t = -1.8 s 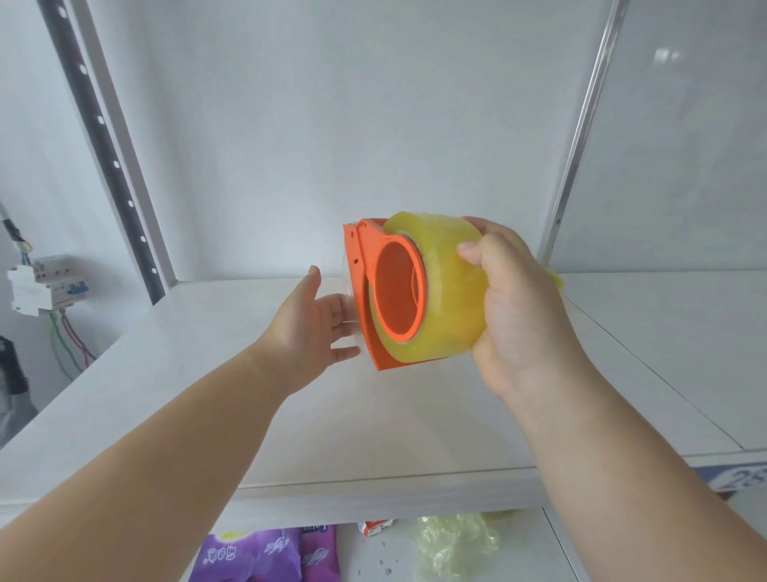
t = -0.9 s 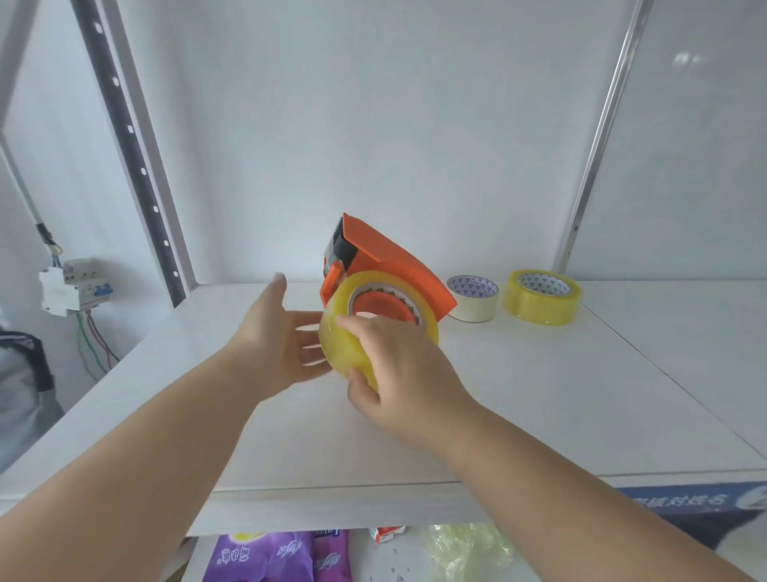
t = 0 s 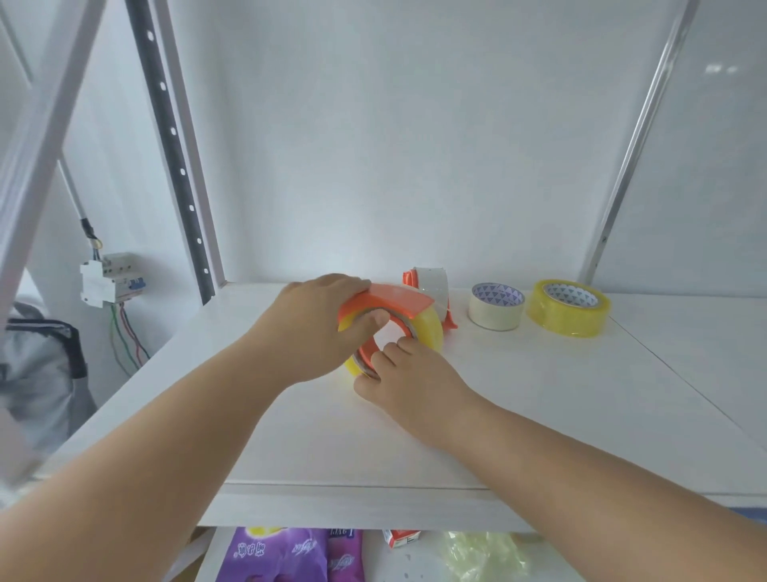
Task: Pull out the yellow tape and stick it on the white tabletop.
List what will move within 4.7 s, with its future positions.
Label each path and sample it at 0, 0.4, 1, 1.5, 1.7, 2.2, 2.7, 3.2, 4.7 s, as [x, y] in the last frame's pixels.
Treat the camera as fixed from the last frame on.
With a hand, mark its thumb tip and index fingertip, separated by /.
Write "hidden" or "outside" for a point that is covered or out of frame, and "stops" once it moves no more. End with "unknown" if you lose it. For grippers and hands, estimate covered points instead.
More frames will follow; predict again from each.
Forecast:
orange tape dispenser with yellow tape: [386, 326] [379, 321] [374, 310] [375, 312] [382, 310] [389, 316] [394, 315] [389, 315] [383, 311]
orange tape dispenser with black roller: [428, 302] [428, 302] [428, 302] [428, 302] [428, 302] [428, 302] [428, 302] [428, 302] [447, 294]
white tape roll: [431, 290] [431, 290] [431, 290] [431, 290] [431, 290] [431, 290] [431, 290] [431, 290] [449, 286]
left hand: [392, 311]/[373, 281] [357, 314]/[339, 307] [353, 308]/[336, 291] [354, 307]/[350, 257] [356, 310]/[352, 244] [363, 316]/[332, 244] [370, 309]/[341, 237] [367, 307]/[359, 252] [358, 307]/[356, 264]
right hand: [421, 409]/[393, 396] [425, 395]/[398, 382] [393, 344]/[383, 350] [396, 255]/[384, 257] [393, 223]/[387, 237] [442, 233]/[425, 239] [396, 185]/[382, 193] [451, 238]/[432, 249] [429, 292]/[420, 261]

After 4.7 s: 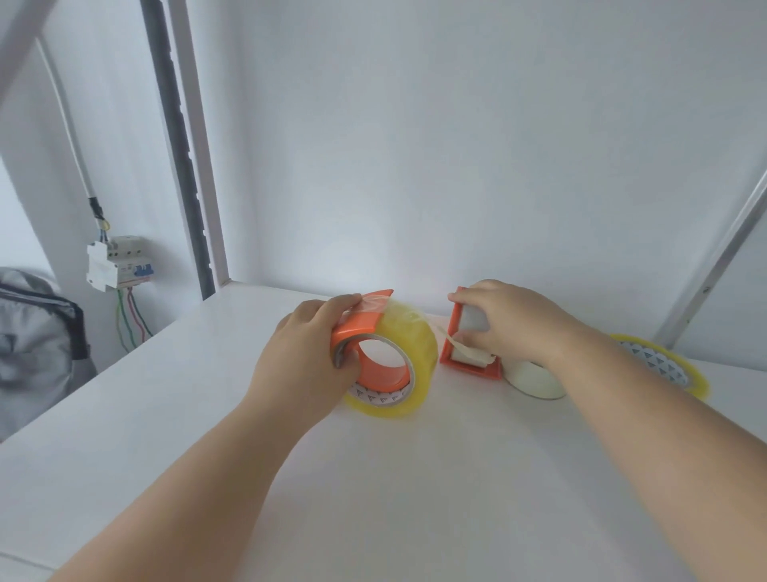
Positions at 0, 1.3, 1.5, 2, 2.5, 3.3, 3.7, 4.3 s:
orange tape dispenser with yellow tape: [381, 354] [406, 350] [398, 341] [378, 328] [372, 326] [372, 327] [386, 316] [393, 315]
orange tape dispenser with black roller: [472, 338] [458, 311] stops
white tape roll: [477, 329] [483, 306] stops
left hand: [350, 345]/[356, 290] [435, 269]/[430, 279] [405, 243]/[403, 254] [273, 208]/[278, 219] [319, 257]/[322, 267] [255, 240]/[261, 245] [202, 292]/[204, 307] [259, 278]/[251, 253]
right hand: [449, 333]/[445, 290] [442, 345]/[425, 311] [399, 360]/[394, 286] [391, 321]/[390, 282] [383, 328]/[417, 233] [365, 306]/[362, 302] [381, 293]/[379, 287] [388, 292]/[380, 289]

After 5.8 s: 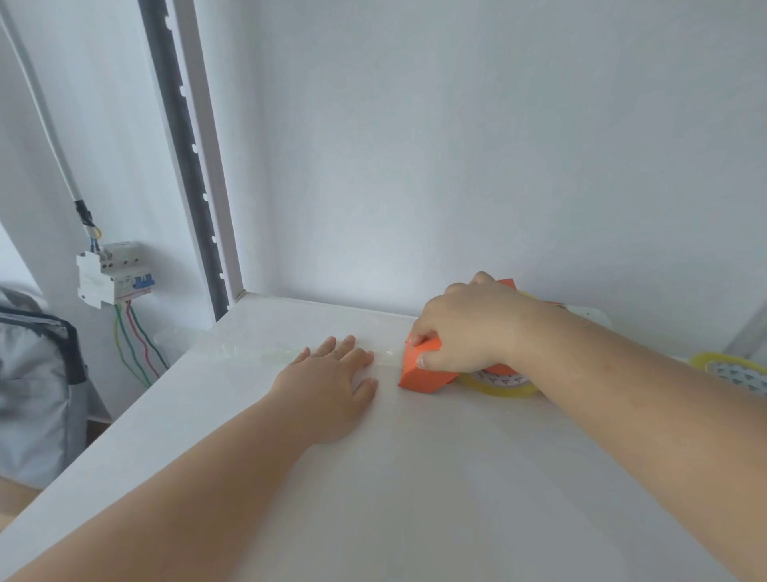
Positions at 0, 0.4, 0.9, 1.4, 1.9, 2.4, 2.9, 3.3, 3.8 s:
orange tape dispenser with yellow tape: [477, 348] [477, 348] [484, 351] [495, 354] [508, 356] [517, 351] [533, 357] [567, 364] [584, 369]
left hand: [373, 371]/[374, 343] [377, 372]/[381, 336] [378, 374]/[382, 340] [376, 374]/[383, 342] [377, 374]/[383, 343] [377, 376]/[386, 345] stops
right hand: [414, 349]/[407, 342] [416, 347]/[407, 341] [424, 354]/[418, 342] [433, 357]/[427, 343] [447, 358]/[440, 348] [434, 377]/[452, 352] [447, 386]/[455, 366] [476, 395]/[476, 373] [490, 402]/[488, 377]

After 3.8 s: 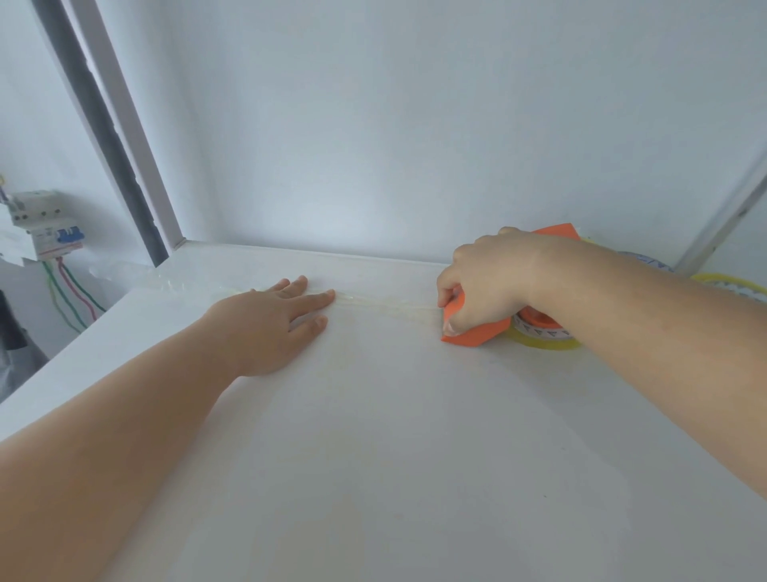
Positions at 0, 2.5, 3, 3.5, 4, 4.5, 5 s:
orange tape dispenser with yellow tape: [529, 292] [577, 299] [575, 298] [574, 297] [572, 298] [572, 297] [585, 293]
left hand: [324, 314]/[339, 286] [322, 311]/[331, 282] [302, 288]/[297, 299] [304, 285]/[294, 293] [286, 285]/[290, 283] [273, 271]/[281, 271] [376, 261]/[370, 281]
right hand: [437, 331]/[439, 308] [495, 342]/[479, 319] [497, 345]/[483, 315] [481, 340]/[472, 303] [482, 339]/[472, 296] [483, 337]/[470, 283] [456, 272]/[482, 276]

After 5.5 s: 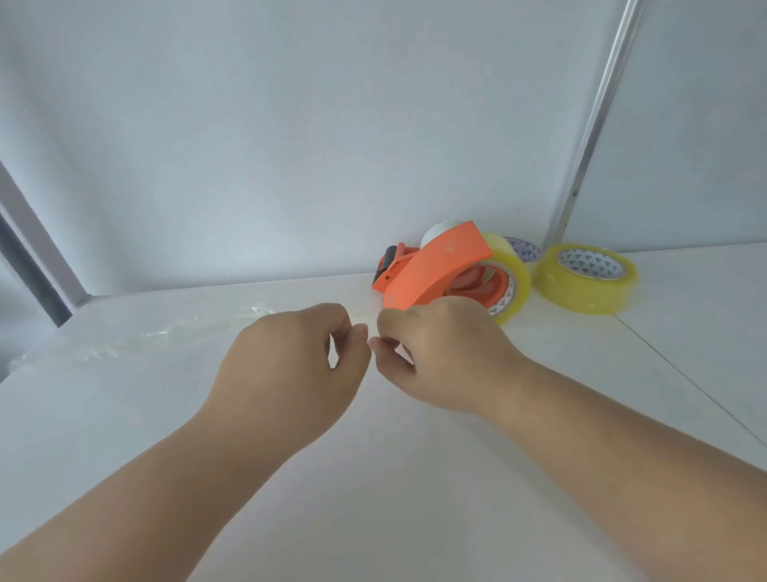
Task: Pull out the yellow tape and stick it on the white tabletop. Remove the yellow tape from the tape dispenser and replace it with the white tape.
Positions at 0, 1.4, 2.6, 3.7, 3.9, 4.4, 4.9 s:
orange tape dispenser with black roller: [415, 262] [415, 255] [450, 164] [273, 313] [269, 359] [295, 435] [303, 412]
white tape roll: [443, 242] [452, 237] [504, 142] [304, 321] [282, 362] [290, 434] [287, 375]
left hand: [360, 318]/[334, 362] [478, 272]/[467, 303] [458, 252]/[444, 250] [364, 424]/[236, 235] [318, 486]/[225, 279] [289, 547]/[212, 333] [289, 516]/[277, 424]
right hand: [377, 335]/[402, 347] [461, 210]/[454, 229] [502, 124]/[503, 121] [323, 270]/[303, 281] [293, 316]/[277, 318] [281, 435]/[254, 391] [258, 326]/[257, 323]

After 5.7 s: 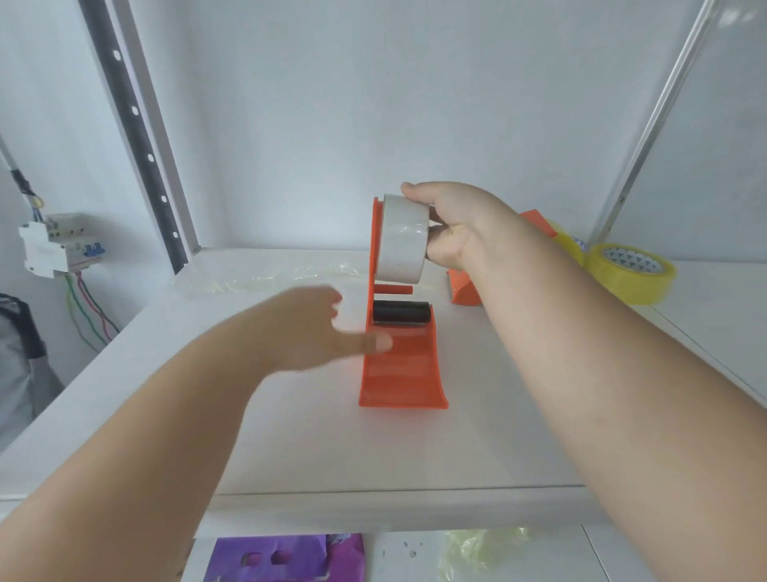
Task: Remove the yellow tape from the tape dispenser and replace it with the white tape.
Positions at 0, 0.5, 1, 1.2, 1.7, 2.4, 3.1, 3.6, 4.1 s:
orange tape dispenser with black roller: [399, 310] [397, 311] [393, 316] [396, 318] [437, 328] [569, 340] [604, 330] [612, 326] [604, 328]
white tape roll: [404, 239] [397, 243] [395, 249] [405, 250] [508, 252] [595, 316] [574, 300] [570, 291] [565, 293]
left hand: [398, 340]/[344, 288] [376, 212]/[365, 188] [362, 214]/[364, 191] [370, 216]/[370, 191] [417, 208]/[418, 179] [574, 214]/[560, 190] [598, 222]/[579, 200] [600, 223]/[591, 202] [593, 225]/[576, 201]
right hand: [391, 195]/[401, 200] [394, 190]/[385, 207] [376, 249]/[403, 190] [386, 243]/[416, 183] [499, 244]/[529, 181] [593, 324]/[584, 270] [571, 307]/[575, 260] [566, 298]/[574, 244] [645, 261]/[637, 246]

